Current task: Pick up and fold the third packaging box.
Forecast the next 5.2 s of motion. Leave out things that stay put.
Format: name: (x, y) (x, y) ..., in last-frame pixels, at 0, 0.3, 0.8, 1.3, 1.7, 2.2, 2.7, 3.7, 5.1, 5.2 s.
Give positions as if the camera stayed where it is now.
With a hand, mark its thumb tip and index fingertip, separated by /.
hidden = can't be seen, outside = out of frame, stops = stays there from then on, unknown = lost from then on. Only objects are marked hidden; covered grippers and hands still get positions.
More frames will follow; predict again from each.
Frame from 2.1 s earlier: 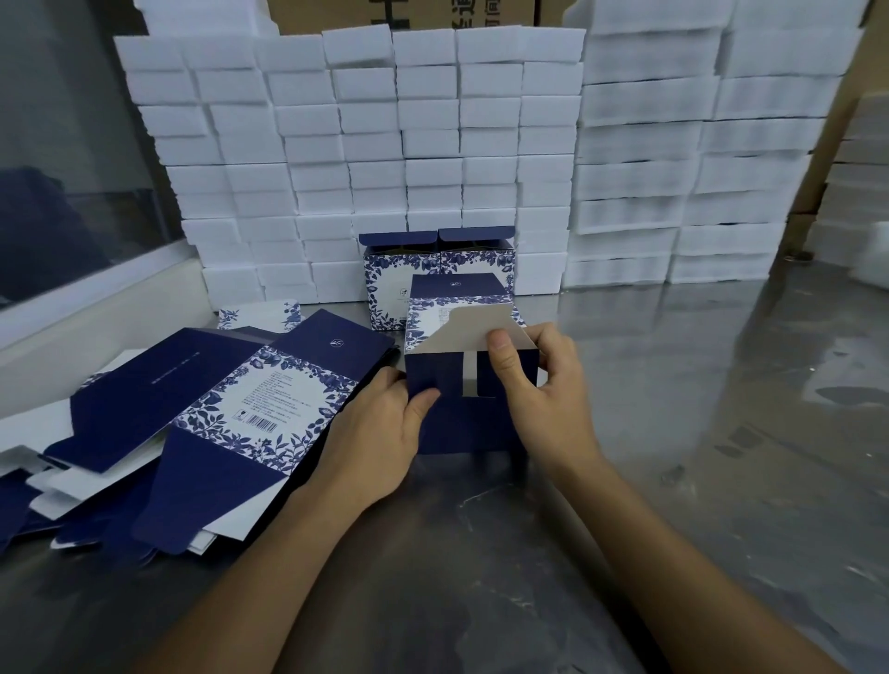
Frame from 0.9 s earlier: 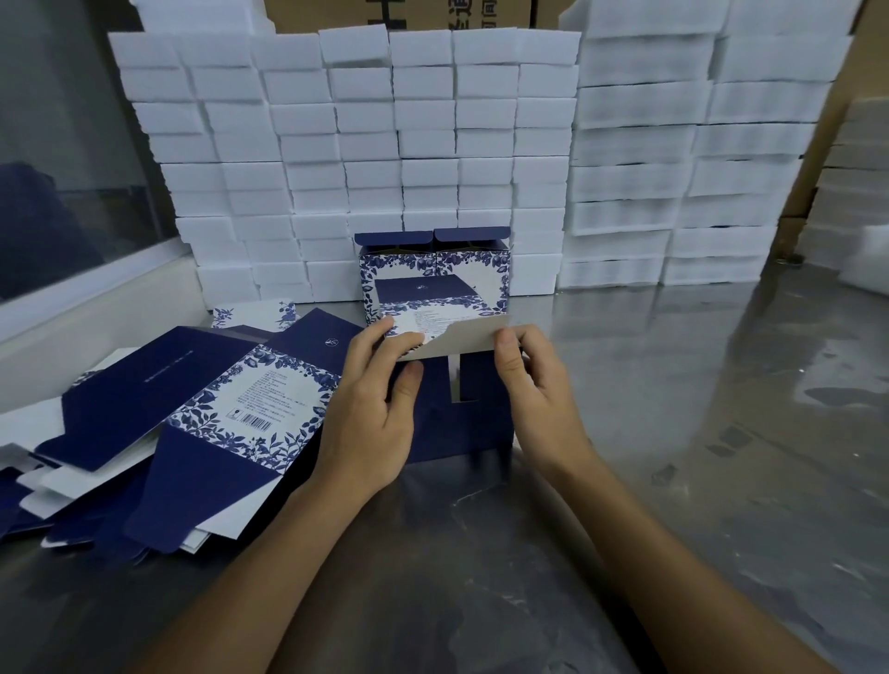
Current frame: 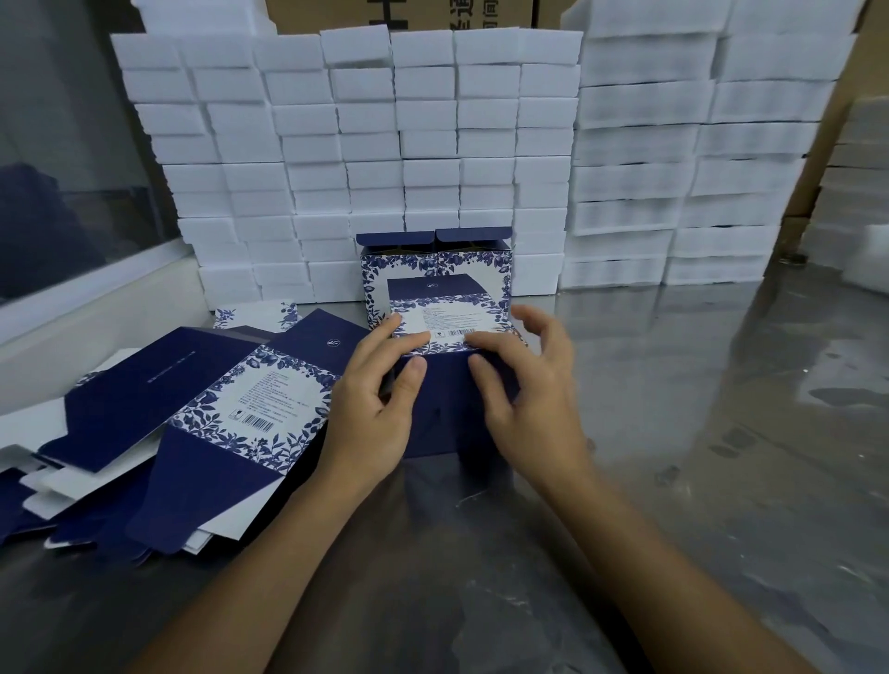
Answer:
left hand: (418, 358)/(431, 335) (416, 357)/(427, 340) (421, 355)/(428, 348) (416, 355)/(417, 351) (426, 370)/(407, 327) (440, 409)/(405, 332) (431, 403)/(394, 341) (448, 394)/(398, 326) (450, 405)/(398, 343) (448, 403)/(397, 345)
right hand: (478, 359)/(471, 340) (446, 367)/(437, 352) (474, 353)/(473, 347) (497, 345)/(493, 342) (511, 342)/(515, 326) (465, 394)/(497, 345) (461, 391)/(498, 372) (459, 377)/(502, 327) (534, 340)/(520, 399) (541, 340)/(511, 378)

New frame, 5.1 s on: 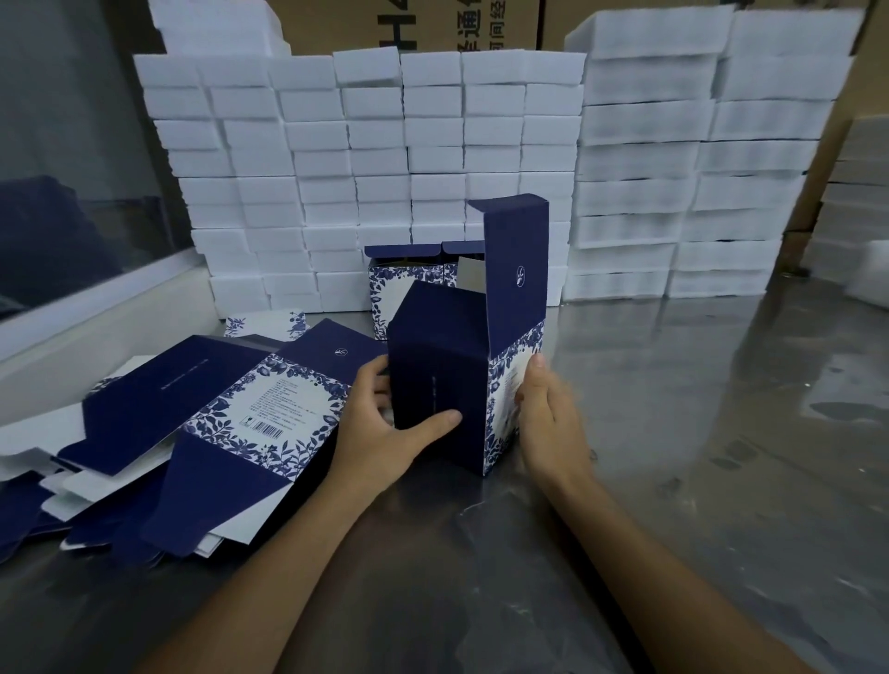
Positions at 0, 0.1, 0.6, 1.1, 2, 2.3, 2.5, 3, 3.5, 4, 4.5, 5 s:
navy floral packaging box: (465, 378) (461, 378) (477, 381) (453, 348) (463, 356) (474, 358) (472, 361) (467, 378) (469, 391) (452, 389) (438, 385) (430, 387)
left hand: (455, 415)/(404, 353) (453, 413)/(403, 355) (481, 458)/(406, 342) (478, 432)/(380, 323) (474, 446)/(408, 313) (479, 450)/(416, 315) (476, 450)/(405, 315) (481, 423)/(400, 315) (408, 346)/(425, 360) (384, 365)/(382, 404) (373, 358)/(385, 382) (349, 360)/(360, 379)
right hand: (537, 352)/(524, 410) (544, 352)/(515, 389) (547, 340)/(521, 358) (489, 347)/(482, 413) (521, 377)/(526, 411) (551, 353)/(547, 394) (553, 361)/(545, 395) (537, 336)/(518, 352) (539, 341)/(504, 355) (510, 334)/(488, 334) (478, 348)/(486, 327) (468, 363)/(476, 327)

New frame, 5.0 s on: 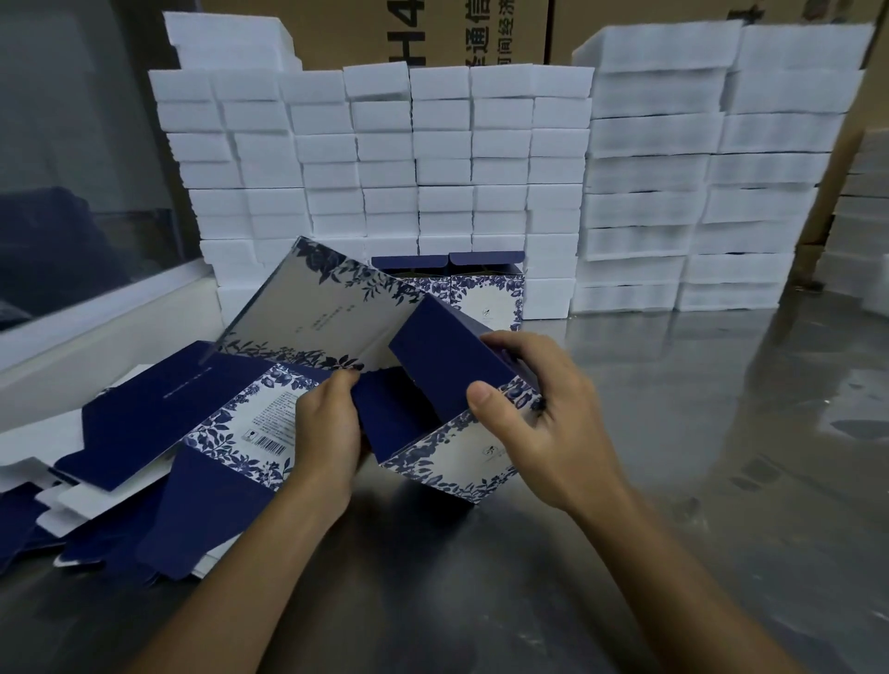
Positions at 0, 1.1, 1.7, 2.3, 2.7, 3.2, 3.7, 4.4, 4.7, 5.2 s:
navy floral packaging box: (438, 400) (459, 416) (466, 407) (462, 406) (455, 406) (454, 405) (453, 405) (468, 404) (465, 403) (458, 408)
left hand: (354, 372)/(365, 391) (383, 355)/(405, 375) (411, 372)/(404, 376) (404, 368)/(410, 340) (395, 360)/(403, 367) (424, 376)/(436, 360) (426, 373)/(435, 360) (412, 371)/(429, 359) (396, 369)/(415, 360) (463, 402)/(411, 333)
right hand: (477, 377)/(485, 339) (526, 355)/(506, 391) (541, 351)/(498, 357) (534, 358)/(499, 385) (528, 347)/(509, 356) (460, 379)/(453, 364) (462, 372)/(454, 369) (510, 361)/(503, 372) (533, 351)/(520, 343) (485, 394)/(540, 325)

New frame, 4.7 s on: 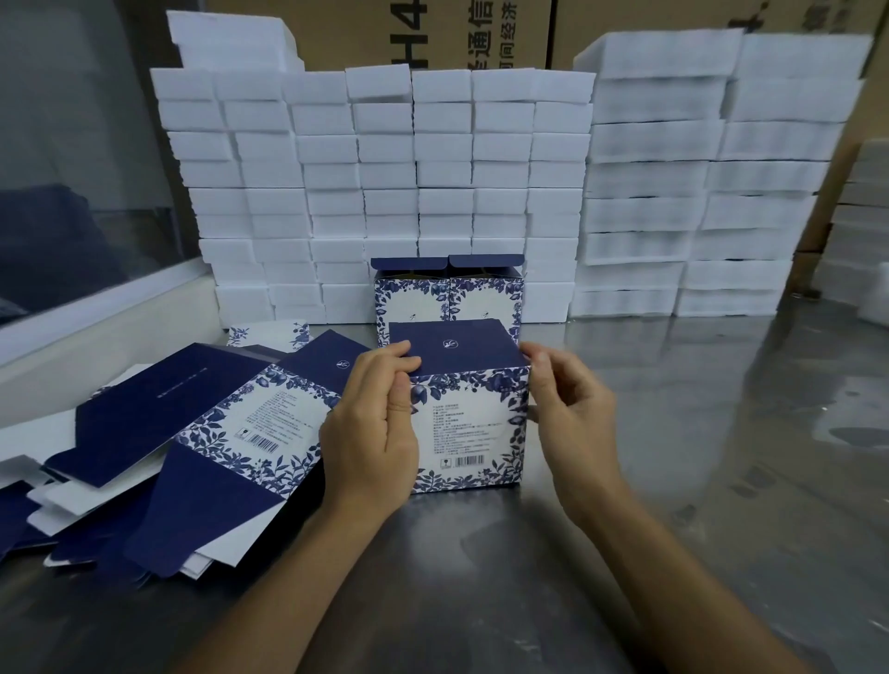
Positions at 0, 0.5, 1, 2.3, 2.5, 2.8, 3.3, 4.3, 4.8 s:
navy floral packaging box: (463, 406) (455, 410) (440, 405) (468, 406) (467, 405) (469, 404) (466, 401) (491, 380) (578, 350)
left hand: (393, 371)/(413, 362) (460, 404)/(409, 335) (391, 368)/(409, 351) (429, 379)/(448, 363) (431, 376)/(443, 364) (435, 373)/(440, 364) (414, 374)/(422, 360) (440, 428)/(436, 365) (412, 432)/(407, 426)
right hand: (532, 354)/(518, 346) (483, 396)/(538, 329) (516, 359)/(496, 344) (476, 376)/(466, 361) (482, 376)/(477, 361) (498, 377)/(488, 361) (525, 368)/(518, 360) (484, 385)/(496, 343) (566, 347)/(586, 314)

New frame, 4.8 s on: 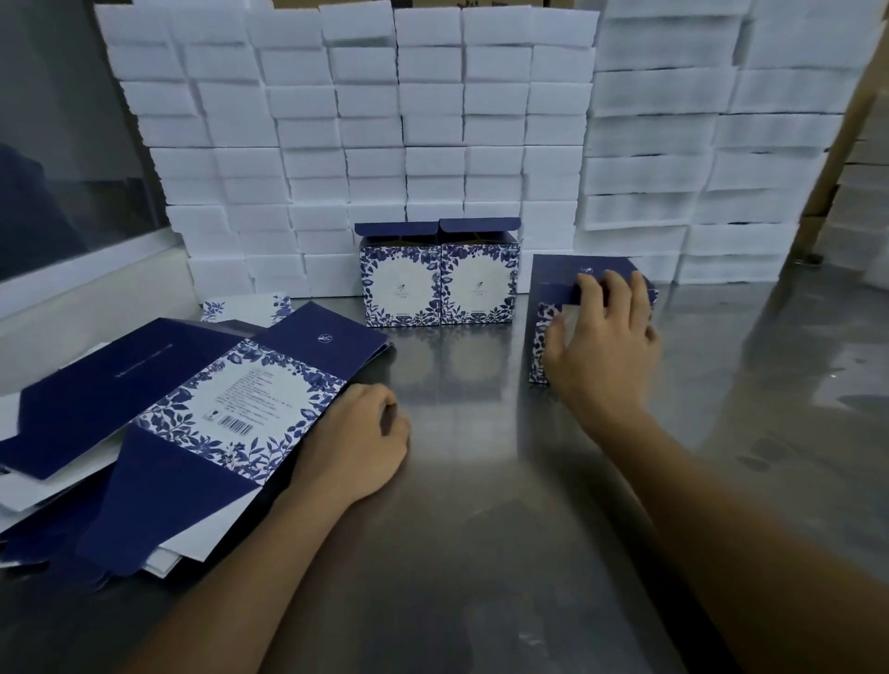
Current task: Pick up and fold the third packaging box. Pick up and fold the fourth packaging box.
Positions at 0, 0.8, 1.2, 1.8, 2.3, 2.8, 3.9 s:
navy floral packaging box: (583, 317) (542, 280) stops
navy floral packaging box: (201, 403) (201, 403) (201, 403) (201, 403) (201, 405) (173, 369) (473, 371)
left hand: (404, 410)/(397, 403) (409, 399)/(403, 394) (410, 400)/(403, 395) (417, 408)/(412, 410) (338, 394)/(289, 378) (280, 383)/(293, 302) (407, 368)/(370, 326)
right hand: (567, 315)/(589, 279) (533, 295)/(549, 243) (490, 335)/(507, 334) (501, 386)/(511, 366) (524, 383)/(522, 380) (508, 382)/(508, 379) (596, 326)/(558, 329)

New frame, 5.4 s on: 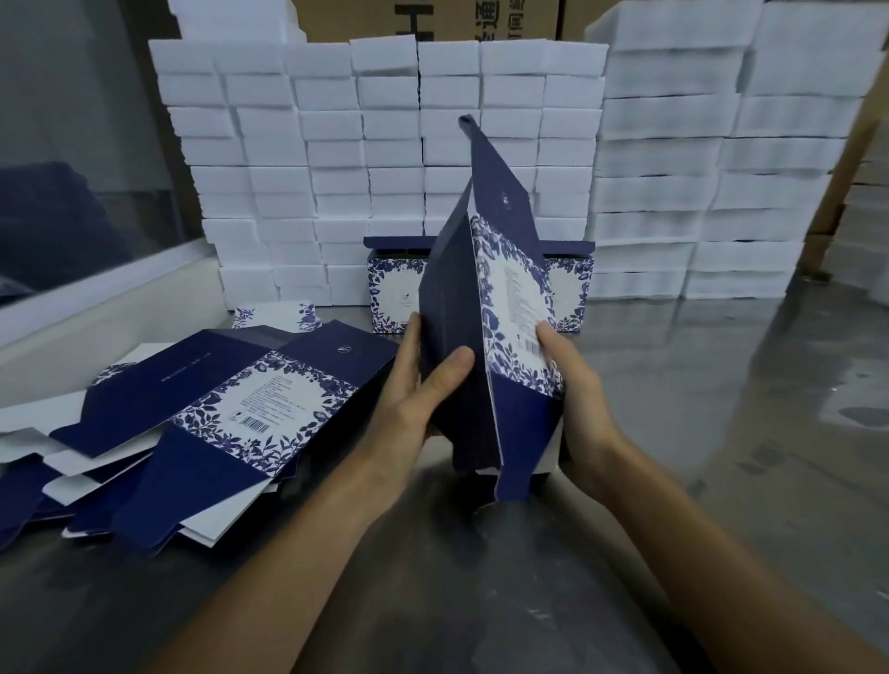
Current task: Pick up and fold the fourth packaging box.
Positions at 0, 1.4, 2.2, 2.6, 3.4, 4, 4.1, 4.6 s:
navy floral packaging box: (489, 333) (420, 339) (433, 340) (453, 349) (441, 352) (469, 351) (477, 349) (462, 328)
left hand: (478, 356)/(436, 296) (358, 333)/(368, 346) (446, 358)/(397, 329) (421, 393)/(409, 348) (356, 328)/(363, 327) (392, 330)/(405, 349) (419, 346)/(416, 378) (428, 366)/(436, 396)
right hand: (535, 330)/(505, 332) (474, 373)/(459, 363) (506, 352)/(491, 358) (520, 337)/(500, 357) (546, 392)/(496, 331) (522, 355)/(524, 368) (522, 349)/(530, 351) (514, 352)/(528, 388)

